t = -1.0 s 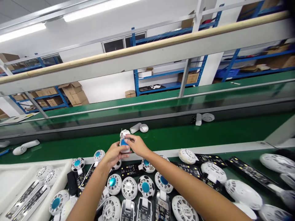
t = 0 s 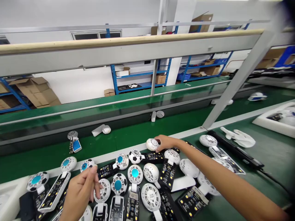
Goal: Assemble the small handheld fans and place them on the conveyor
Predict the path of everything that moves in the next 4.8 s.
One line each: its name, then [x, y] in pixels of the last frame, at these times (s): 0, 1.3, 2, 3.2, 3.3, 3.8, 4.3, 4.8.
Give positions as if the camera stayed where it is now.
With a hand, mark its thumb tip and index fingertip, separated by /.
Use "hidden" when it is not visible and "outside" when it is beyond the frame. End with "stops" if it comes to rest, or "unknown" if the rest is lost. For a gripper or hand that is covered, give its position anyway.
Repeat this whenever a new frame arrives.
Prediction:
white fan with black handle: [158, 145] [130, 187] [132, 187] [133, 202] [135, 202] [120, 186] [119, 190] [114, 188]
left hand: [99, 168]/[101, 179] [135, 209]/[133, 192] [132, 205]/[132, 187] outside/[134, 210] outside/[134, 209] [116, 196]/[120, 187] [114, 187]/[117, 175] [113, 190]/[112, 176]
right hand: [155, 149]/[155, 145] [132, 184]/[134, 174] [136, 191]/[137, 178] outside outside [135, 212]/[139, 192] [125, 177]/[135, 189] [120, 186]/[115, 184]

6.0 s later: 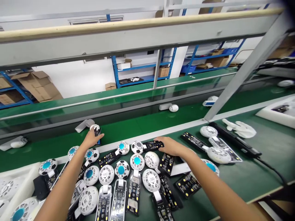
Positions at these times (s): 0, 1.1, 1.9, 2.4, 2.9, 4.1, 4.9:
white fan with black handle: [96, 133] [61, 141] stops
soccer-ball fan with black handle: [147, 146] [141, 161] [142, 161] [143, 158] [143, 163] [130, 160] [121, 156]
left hand: [104, 133]/[95, 125] [133, 176]/[132, 165] [136, 179]/[136, 166] [136, 174]/[136, 162] [137, 166]/[138, 158] [134, 168]/[132, 161] [126, 161]/[130, 160]
right hand: [160, 148]/[153, 141] [148, 156]/[135, 154] [142, 163]/[141, 164] [138, 159]/[138, 163] [141, 161]/[139, 159] [143, 172]/[151, 184] [137, 163]/[136, 163]

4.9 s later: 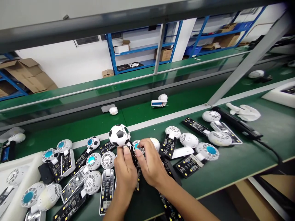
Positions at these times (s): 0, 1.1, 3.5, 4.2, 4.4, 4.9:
soccer-ball fan with black handle: [122, 144] [130, 156] hidden outside stops
white fan with black handle: [170, 141] [170, 141] [170, 141] [147, 150] [146, 156] [143, 155]
left hand: [127, 148]/[132, 147] [125, 145]/[132, 155] unknown
right hand: [139, 150]/[137, 150] [133, 150]/[139, 156] [167, 134]/[177, 130] [153, 147]/[145, 140] [149, 149]/[140, 155] [144, 158]/[139, 150]

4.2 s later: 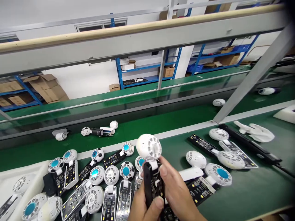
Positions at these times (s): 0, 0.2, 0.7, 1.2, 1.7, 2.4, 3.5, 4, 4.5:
white fan with black handle: [151, 165] [150, 172] [147, 170] [146, 168] [149, 173] [152, 175] hidden hidden [147, 173]
left hand: [162, 198]/[156, 169] [161, 207]/[148, 174] [144, 192]/[141, 175] [141, 184]/[140, 172] [145, 191]/[141, 175] [146, 194]/[145, 181] unknown
right hand: [157, 161]/[149, 155] [153, 163]/[145, 170] [148, 173]/[144, 165] [147, 174]/[147, 164] [153, 179]/[153, 194] [154, 187]/[157, 200] unknown

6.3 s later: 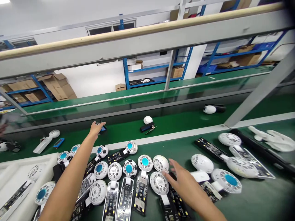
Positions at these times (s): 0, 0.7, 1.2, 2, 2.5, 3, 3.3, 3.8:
white fan with black handle: [100, 126] [84, 128] stops
white fan with black handle: [165, 169] [164, 161] [149, 165] [149, 165] [148, 164] [152, 162] [152, 161] [152, 172]
left hand: [104, 121]/[101, 120] [168, 183]/[162, 165] [149, 181]/[145, 166] [144, 169]/[146, 165] [147, 173]/[145, 165] [147, 169]/[147, 162] [147, 170]/[146, 163] [150, 185]/[144, 166]
right hand: [165, 167]/[168, 158] [168, 145]/[167, 138] [148, 164]/[142, 160] [147, 164]/[143, 158] [148, 163]/[144, 156] [152, 162]/[148, 153] [154, 165]/[147, 151] [153, 179]/[149, 191]

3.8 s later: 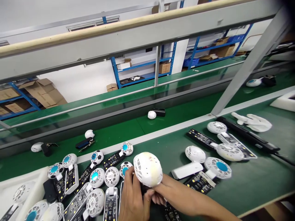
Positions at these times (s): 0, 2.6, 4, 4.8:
white fan with black handle: [147, 174] [129, 176] [140, 171] [89, 147]
right hand: [149, 182]/[146, 196] [148, 176]/[142, 161] [147, 182]/[138, 178] [152, 170]/[158, 153]

